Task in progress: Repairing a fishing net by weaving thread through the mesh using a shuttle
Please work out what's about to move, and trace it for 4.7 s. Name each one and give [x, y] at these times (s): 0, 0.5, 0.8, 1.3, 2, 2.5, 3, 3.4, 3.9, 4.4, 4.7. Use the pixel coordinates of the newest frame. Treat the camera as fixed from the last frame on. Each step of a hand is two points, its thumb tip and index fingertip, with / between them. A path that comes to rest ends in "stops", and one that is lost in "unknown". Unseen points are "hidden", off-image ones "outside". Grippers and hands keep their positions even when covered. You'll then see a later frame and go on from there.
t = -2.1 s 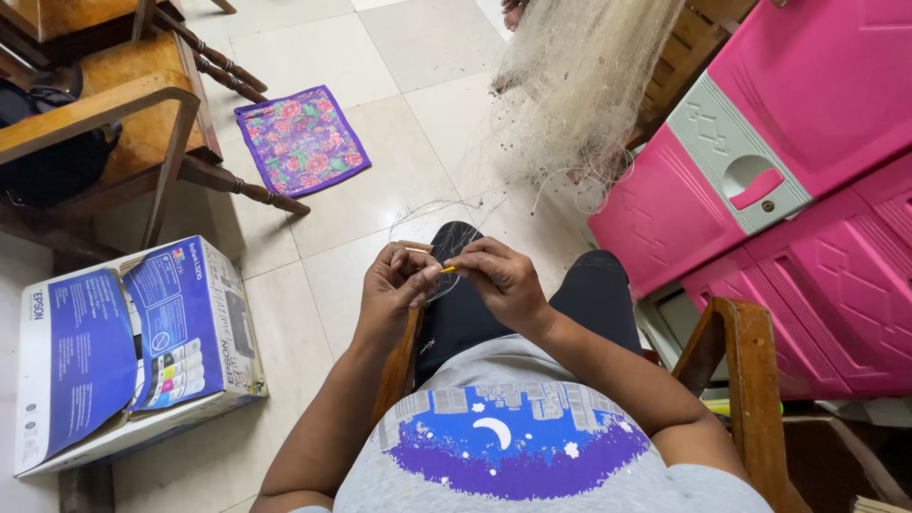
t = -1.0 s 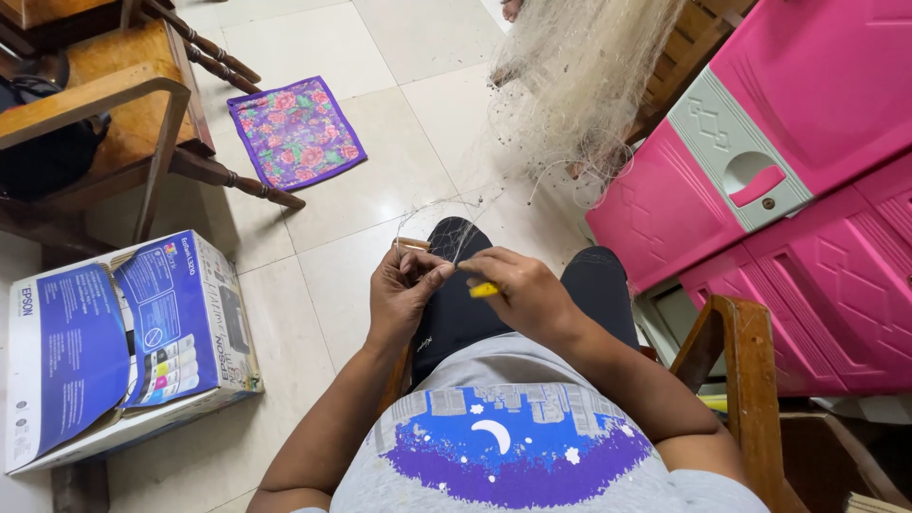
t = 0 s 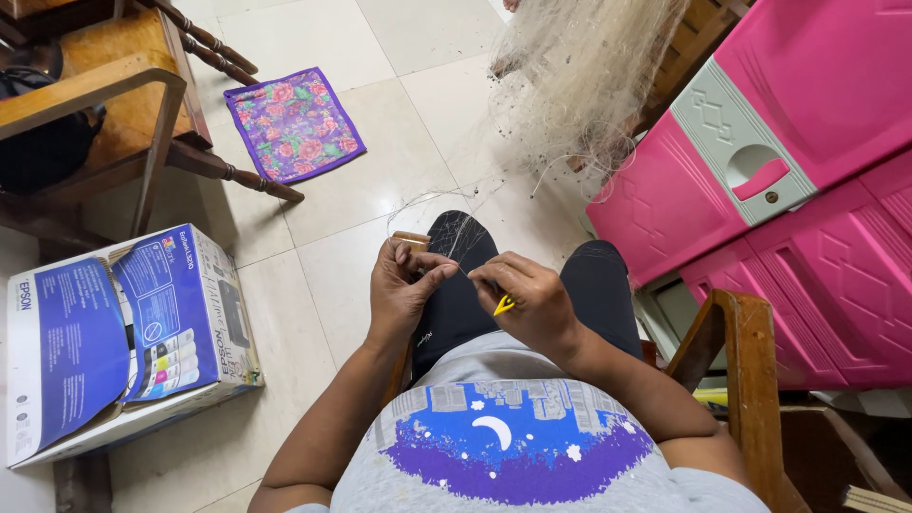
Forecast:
yellow netting shuttle: [504, 304] [514, 290] [513, 300] [507, 309] [519, 295] [527, 289] [526, 284] [521, 284] [520, 284] [607, 281] [481, 264]
left hand: [453, 264]/[404, 258] [453, 263]/[404, 256] [452, 264]/[403, 258] [452, 254]/[411, 246] [451, 261]/[407, 250] [454, 261]/[413, 251] [438, 255]/[400, 263] [463, 270]/[412, 271] [471, 271]/[423, 281] [456, 249]/[420, 263] [447, 246]/[410, 259]
right hand: [476, 279]/[472, 278] [484, 260]/[481, 262] [485, 267]/[481, 267] [477, 279]/[475, 280] [485, 276]/[482, 277] [493, 270]/[485, 269] [493, 266]/[488, 264] [487, 269]/[486, 268] [487, 270]/[482, 270] [583, 285]/[589, 289] [506, 250]/[486, 254]

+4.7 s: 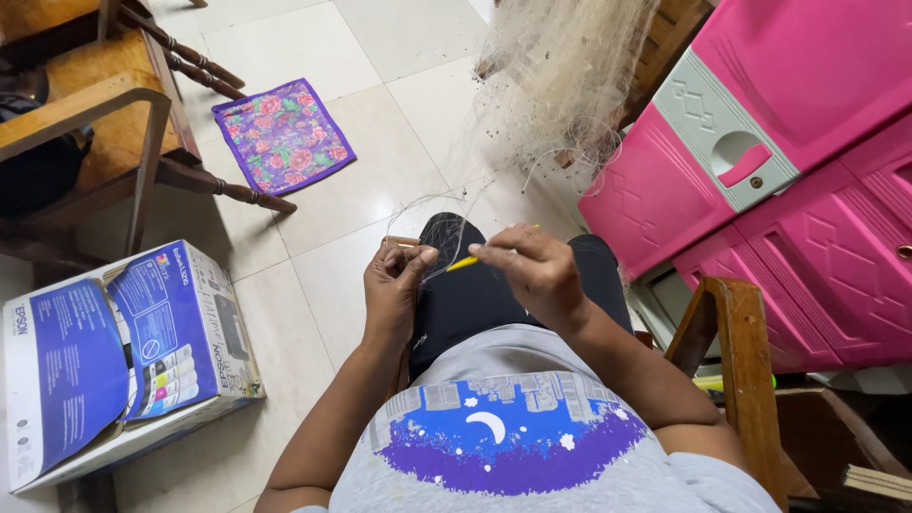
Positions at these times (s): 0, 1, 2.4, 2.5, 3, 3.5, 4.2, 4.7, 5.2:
yellow netting shuttle: [467, 262] [464, 270] [488, 318] [486, 321] [512, 276] [470, 239] [461, 245] [448, 272] [473, 294]
translucent white fishing net: [557, 88] [553, 92] [554, 105] [555, 102] [547, 104] [544, 110] [542, 112] [545, 108] [546, 97]
left hand: [435, 246]/[399, 262] [457, 270]/[426, 281] [447, 263]/[415, 269] [445, 262]/[416, 270] [405, 263]/[392, 265] [404, 270]/[398, 267] [414, 276]/[406, 273] [420, 277]/[429, 265] [392, 268]/[396, 287]
right hand: [491, 246]/[471, 251] [453, 285]/[455, 266] [460, 339]/[454, 331] [463, 341]/[455, 335] [477, 287]/[466, 263] [457, 248]/[454, 253] [460, 256]/[449, 264] [450, 293]/[443, 277] [483, 315]/[485, 300]

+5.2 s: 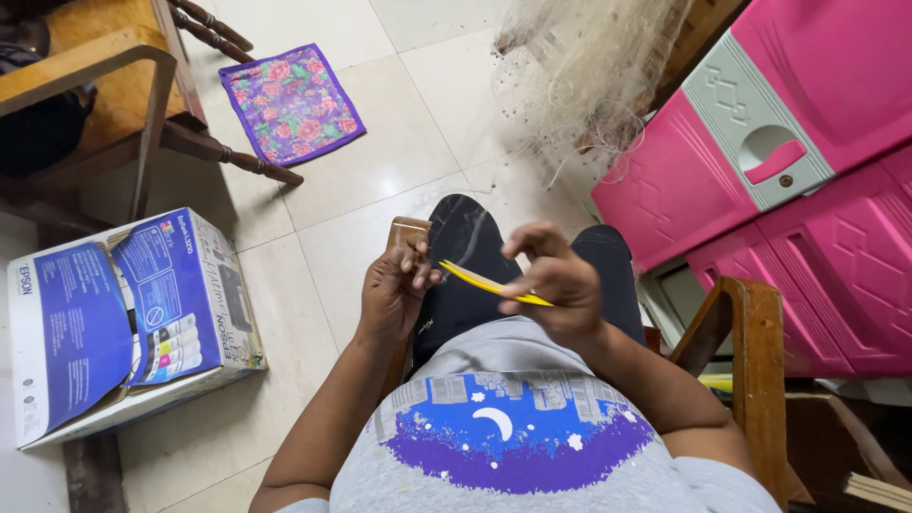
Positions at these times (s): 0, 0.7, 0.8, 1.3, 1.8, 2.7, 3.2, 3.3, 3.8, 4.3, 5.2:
yellow netting shuttle: [493, 286] [511, 269] [522, 265] [529, 281] [531, 278] [523, 254] [495, 233] [488, 235] [476, 229] [474, 228] [495, 277]
translucent white fishing net: [581, 77] [557, 80] [554, 79] [560, 84] [567, 87] [573, 88] stops
left hand: [406, 251]/[408, 272] [386, 268]/[364, 267] [385, 263]/[361, 261] [401, 259]/[369, 257] [404, 254]/[373, 255] [420, 251]/[394, 255] [424, 255]/[396, 258] [428, 256]/[401, 258] [439, 260]/[412, 260] [442, 261]/[413, 260] [437, 245]/[407, 249]
right hand: [501, 309]/[505, 294] [519, 270]/[493, 271] [541, 266]/[513, 261] [550, 297]/[521, 278] [551, 291]/[519, 272] [525, 265]/[516, 269] [468, 244]/[458, 253] [465, 246]/[457, 249] [461, 248]/[455, 251] [458, 250]/[453, 251] [484, 284]/[477, 257]

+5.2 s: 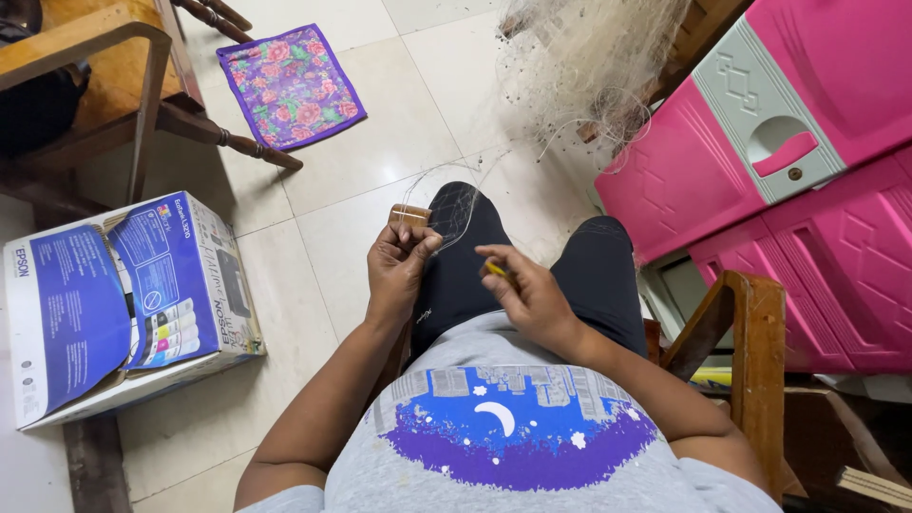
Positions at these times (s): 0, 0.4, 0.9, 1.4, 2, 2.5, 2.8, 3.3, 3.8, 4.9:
yellow netting shuttle: [496, 269] [514, 296] [527, 293] [531, 295] [536, 275] [529, 283] [486, 315] [473, 267] [473, 270] [484, 273]
left hand: [437, 236]/[406, 239] [442, 244]/[412, 245] [429, 235]/[416, 239] [454, 242]/[418, 237] [434, 236]/[409, 237] [462, 258]/[427, 250] [466, 273]/[426, 257] [455, 266]/[429, 268] [445, 253]/[448, 266] [461, 279]/[460, 272]
right hand: [485, 277]/[478, 249] [478, 302]/[460, 291] [485, 297]/[475, 289] [487, 294]/[479, 292] [515, 269]/[501, 267] [496, 279]/[484, 276] [474, 318]/[445, 306] [482, 270]/[476, 264] [479, 267]/[475, 265] [470, 275]/[471, 268]

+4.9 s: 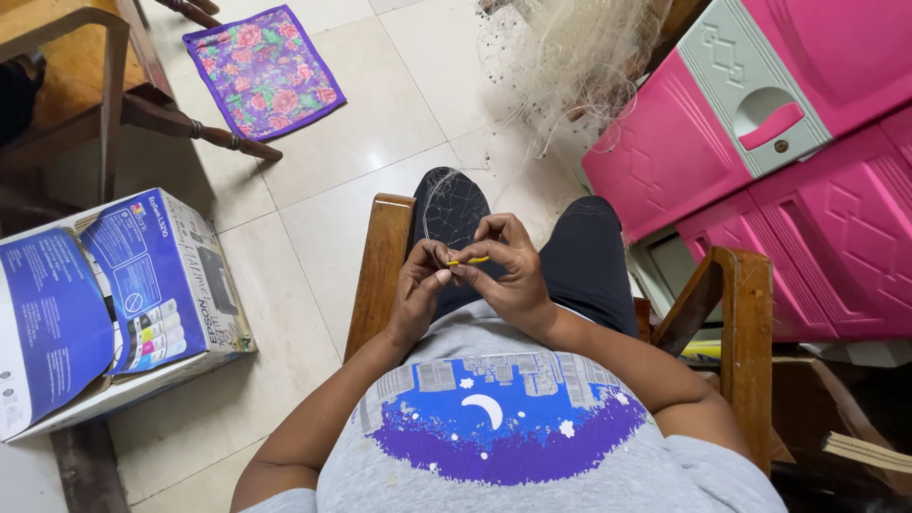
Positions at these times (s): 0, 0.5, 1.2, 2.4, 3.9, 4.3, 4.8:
yellow netting shuttle: [469, 261] [473, 260] [489, 268] [471, 263] [469, 262] [457, 271] [458, 274]
left hand: [447, 267]/[446, 260] [442, 260]/[450, 252] [427, 246]/[437, 247] [426, 250]/[418, 252] [399, 243]/[429, 256] [396, 243]/[436, 259] [395, 252]/[429, 259]
right hand: [454, 263]/[455, 256] [456, 261]/[457, 251] [501, 276]/[497, 265] [479, 275]/[474, 272] [477, 265]/[473, 259] [464, 268]/[477, 265] [462, 285]/[457, 281]

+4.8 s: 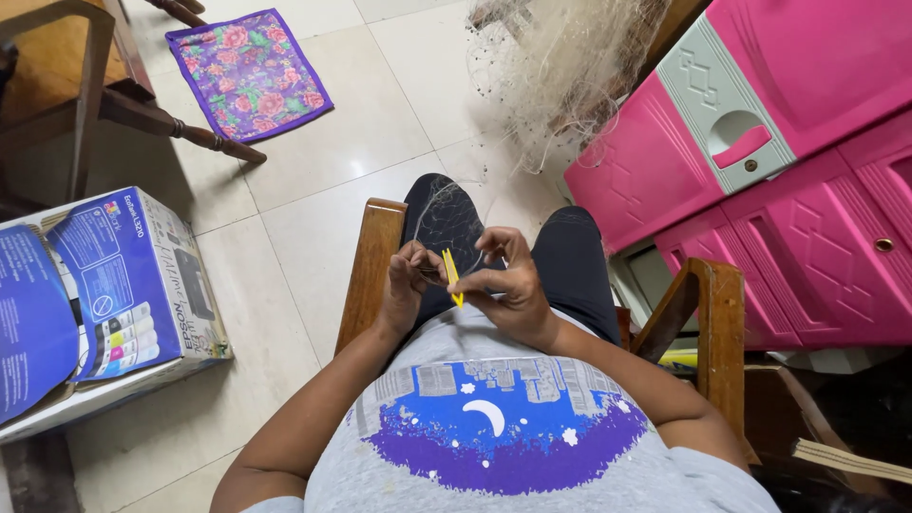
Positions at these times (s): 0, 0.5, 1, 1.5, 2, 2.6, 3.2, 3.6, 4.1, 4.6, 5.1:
yellow netting shuttle: [453, 276] [476, 270] [502, 305] [557, 292] [607, 229] [595, 285] [627, 224] [562, 198] [432, 164] [413, 162] [428, 159]
translucent white fishing net: [557, 67] [551, 65] [544, 66] [542, 68] [542, 65] [541, 63] [538, 62] [541, 56] [563, 12] outside [542, 18]
left hand: [388, 255]/[420, 264] [427, 261]/[410, 266] [436, 273]/[407, 267] [434, 266]/[405, 266] [439, 258]/[426, 257] [431, 250]/[423, 241] [409, 243]/[413, 252] [366, 250]/[373, 258] [307, 249]/[319, 252] [296, 247]/[311, 251] [307, 250]/[315, 254]
right hand: [457, 287]/[452, 284] [468, 285]/[461, 251] [488, 312]/[473, 313] [507, 286]/[493, 289] [542, 212]/[526, 211] [546, 277]/[533, 238] [594, 217]/[585, 181] [543, 192]/[525, 175] [393, 172]/[385, 180] [375, 186]/[374, 197] [395, 181]/[385, 188]

